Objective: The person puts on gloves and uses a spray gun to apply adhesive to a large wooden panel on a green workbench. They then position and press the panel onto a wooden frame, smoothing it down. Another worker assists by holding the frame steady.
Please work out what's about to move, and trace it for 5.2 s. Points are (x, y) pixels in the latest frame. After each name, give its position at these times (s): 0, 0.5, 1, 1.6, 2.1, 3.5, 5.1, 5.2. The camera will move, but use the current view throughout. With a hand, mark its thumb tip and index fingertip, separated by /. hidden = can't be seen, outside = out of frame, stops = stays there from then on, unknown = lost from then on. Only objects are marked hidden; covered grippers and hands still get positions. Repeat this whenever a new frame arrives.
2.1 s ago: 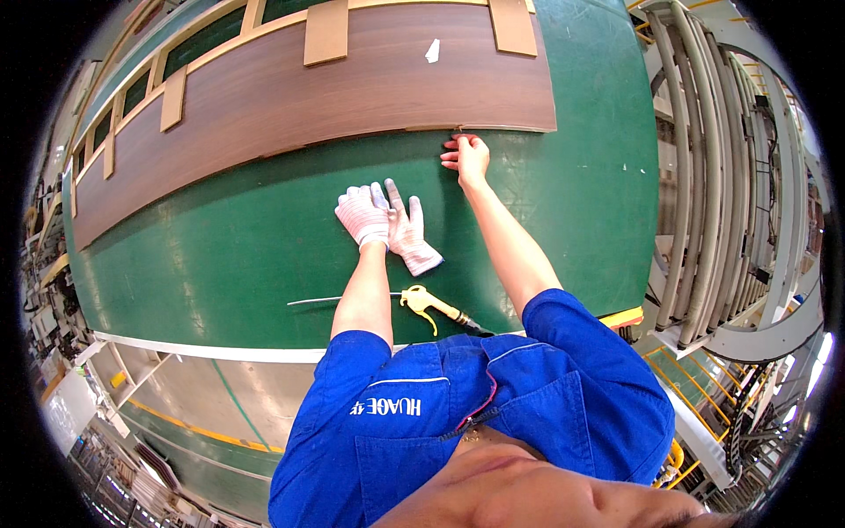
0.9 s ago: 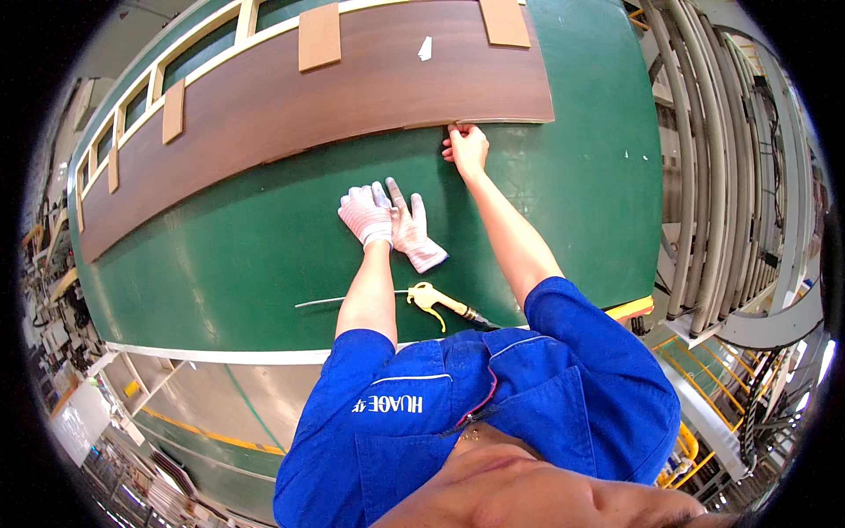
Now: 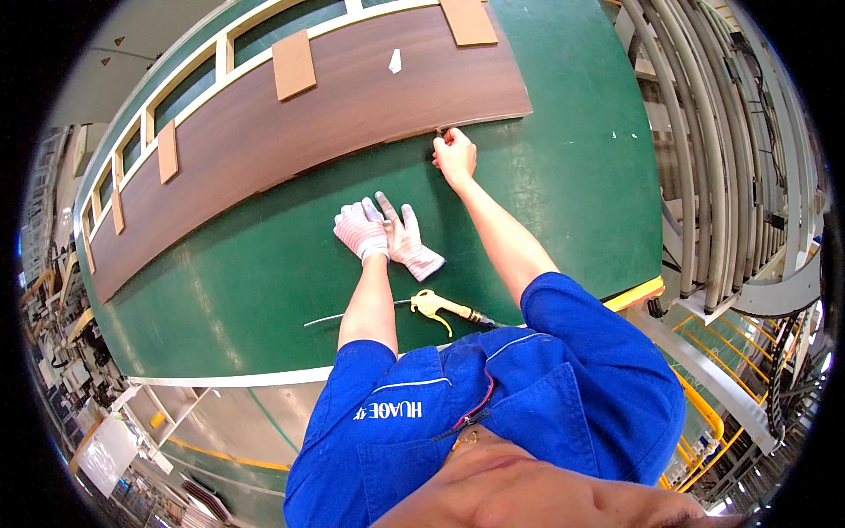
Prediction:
long strip of masking tape: hidden (482, 121) (464, 130) (540, 140) (557, 137) (519, 102) (542, 23) (541, 24)
left hand: (367, 201)/(364, 211) (367, 201)/(364, 211) (367, 202)/(363, 212) (365, 202)/(362, 212) (364, 203)/(361, 213) (446, 190)/(437, 199) (447, 198)/(440, 203) (447, 198)/(440, 203)
right hand: (439, 138)/(442, 145) (440, 132)/(446, 134) (466, 143)/(471, 149) (567, 164)/(570, 171) (595, 165)/(595, 170) (540, 99)/(545, 100) (607, 43)/(614, 46) (614, 48)/(622, 49)

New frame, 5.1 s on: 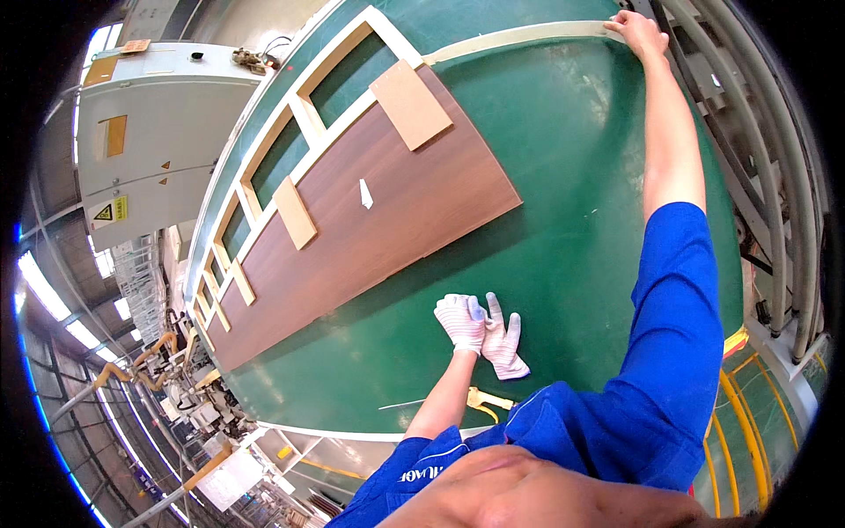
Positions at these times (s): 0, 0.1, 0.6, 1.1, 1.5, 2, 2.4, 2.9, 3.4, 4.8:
left hand: (476, 299)/(473, 304) (477, 300)/(473, 304) (476, 296)/(472, 300) (483, 289)/(477, 295) (484, 288)/(480, 294) (487, 287)/(481, 292) (415, 306)/(417, 312) stops
right hand: (605, 24)/(618, 21) (618, 25)/(630, 20) (535, 94)/(540, 72) (434, 137)/(470, 93) (436, 131)/(476, 97) (454, 149)/(467, 117) (403, 207)/(389, 181) (381, 185)/(371, 173) (375, 181)/(375, 175) (374, 165)/(378, 158)

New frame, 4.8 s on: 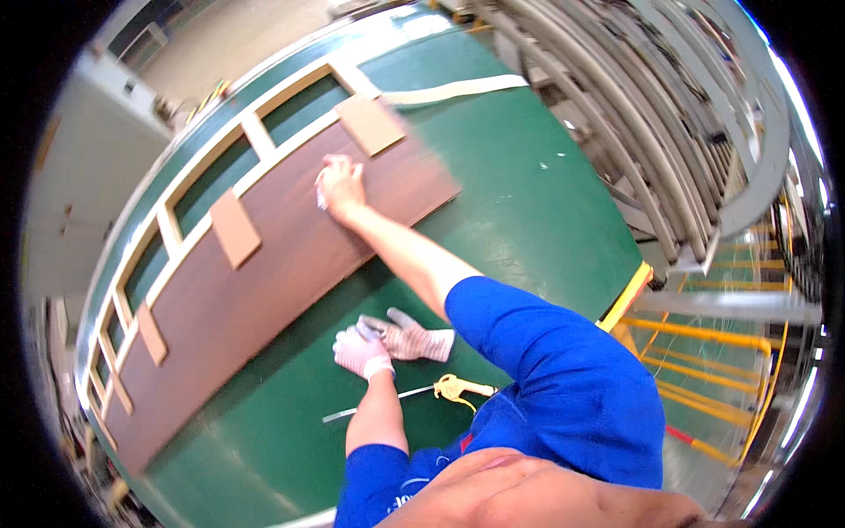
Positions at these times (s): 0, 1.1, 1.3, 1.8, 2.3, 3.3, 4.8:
small white piece of tape: (321, 198) (330, 193) (330, 194) (332, 192) (332, 190) (329, 192) (375, 252)
right hand: (324, 179)/(327, 174) (327, 178)/(333, 173) (327, 177)/(334, 172) (330, 176)/(335, 170) (330, 174)/(335, 168) (330, 174)/(334, 171) (395, 231)/(391, 239)

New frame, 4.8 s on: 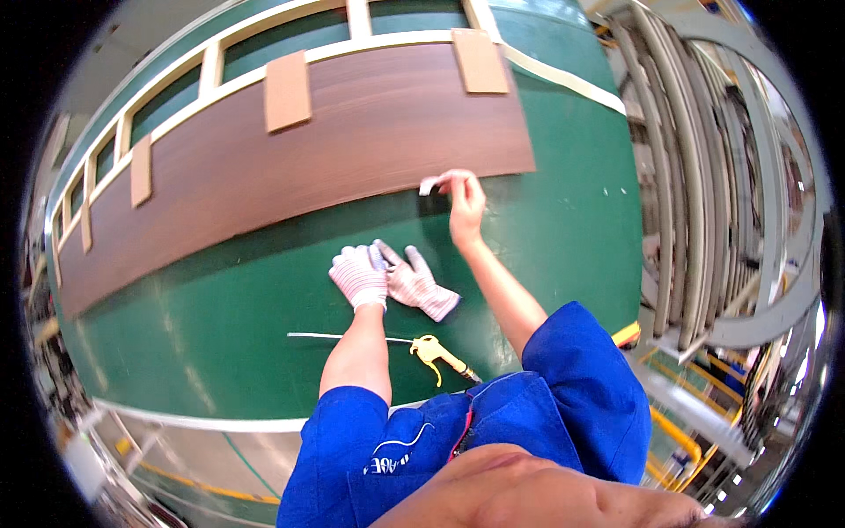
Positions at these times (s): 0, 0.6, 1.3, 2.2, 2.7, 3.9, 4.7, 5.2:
small white piece of tape: (429, 185) (500, 305) (661, 468) hidden hidden hidden hidden hidden
white work glove with grey fingertips: (419, 286) (417, 289) (448, 323) (440, 325) (385, 395) (455, 369) (493, 329) (508, 312)
left hand: (374, 247)/(367, 255) (367, 241)/(355, 248) (402, 309)/(391, 300) (394, 330)/(387, 327) (342, 378)/(356, 373) (444, 395)/(464, 385) unknown
right hand: (457, 175)/(448, 181) (511, 309)/(510, 306) (661, 473)/(660, 475) (698, 463)/(697, 473) (431, 374)/(436, 342) (475, 310)/(467, 303) (519, 320)/(515, 314) (512, 299)/(511, 292)

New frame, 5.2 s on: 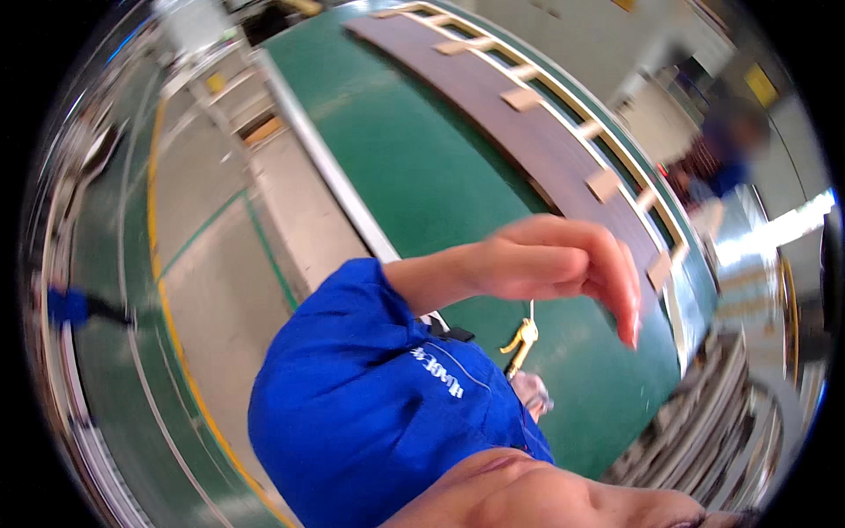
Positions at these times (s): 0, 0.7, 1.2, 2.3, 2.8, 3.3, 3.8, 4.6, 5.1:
white work glove with grey fingertips: (531, 392) (556, 359) (546, 366) (531, 378) stops
left hand: (575, 259)/(613, 306) (431, 301)/(420, 259) (436, 312)/(432, 269) (433, 312)/(430, 268) unknown
right hand: (544, 385)/(541, 386) (558, 352)/(556, 354) (556, 359)/(553, 361) (546, 380)/(540, 382) stops

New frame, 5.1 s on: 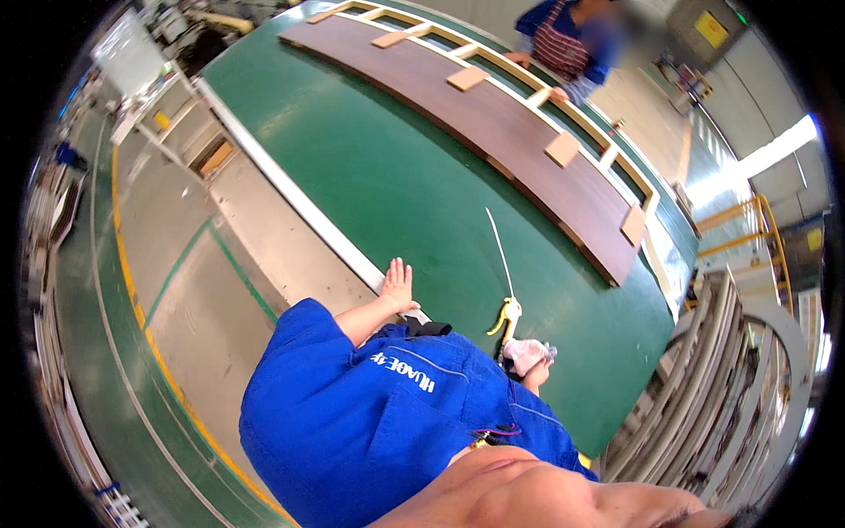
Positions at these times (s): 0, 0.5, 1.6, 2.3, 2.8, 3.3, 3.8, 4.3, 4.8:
white work glove with grey fingertips: (527, 354) (524, 355) (524, 354) (538, 354) (539, 339) (537, 339) (538, 340) hidden hidden
right hand: (543, 356)/(541, 355) (544, 355)/(537, 360) (544, 354)/(538, 357) (550, 348)/(548, 355) (551, 334)/(551, 343) stops

